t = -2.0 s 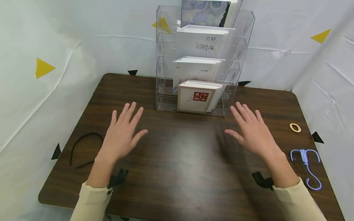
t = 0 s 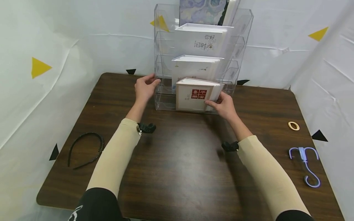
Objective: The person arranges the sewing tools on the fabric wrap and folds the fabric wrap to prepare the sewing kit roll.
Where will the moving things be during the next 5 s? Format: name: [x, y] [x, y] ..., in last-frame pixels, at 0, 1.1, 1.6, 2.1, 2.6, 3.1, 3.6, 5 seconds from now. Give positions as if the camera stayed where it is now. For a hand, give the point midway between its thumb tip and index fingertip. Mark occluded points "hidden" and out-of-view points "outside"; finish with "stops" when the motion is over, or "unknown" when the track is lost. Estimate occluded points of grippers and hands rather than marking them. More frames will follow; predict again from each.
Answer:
beige album with red Chinese characters: [196, 96] [257, 86] [254, 94] [252, 101] [250, 105] stops
right hand: [208, 99] [263, 90] unknown

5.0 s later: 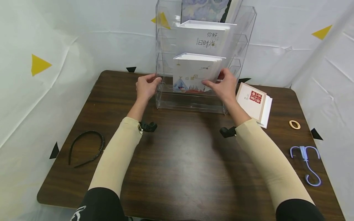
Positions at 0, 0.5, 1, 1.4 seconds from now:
white album with tent illustration: [196, 74] [196, 75] [197, 72] [216, 68]
right hand: [209, 78] [205, 79] [207, 75] [221, 76]

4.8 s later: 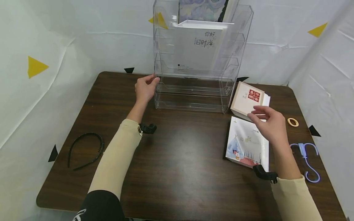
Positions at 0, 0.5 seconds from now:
right hand: [248, 111] [223, 71]

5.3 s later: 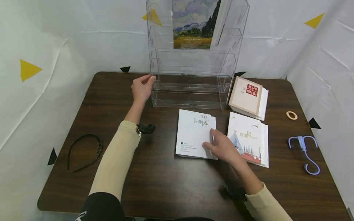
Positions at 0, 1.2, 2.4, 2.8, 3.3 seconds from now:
left hand: [156, 77] [155, 78] [155, 77] [149, 57] [180, 19]
right hand: [207, 135] [230, 86] [225, 81] stops

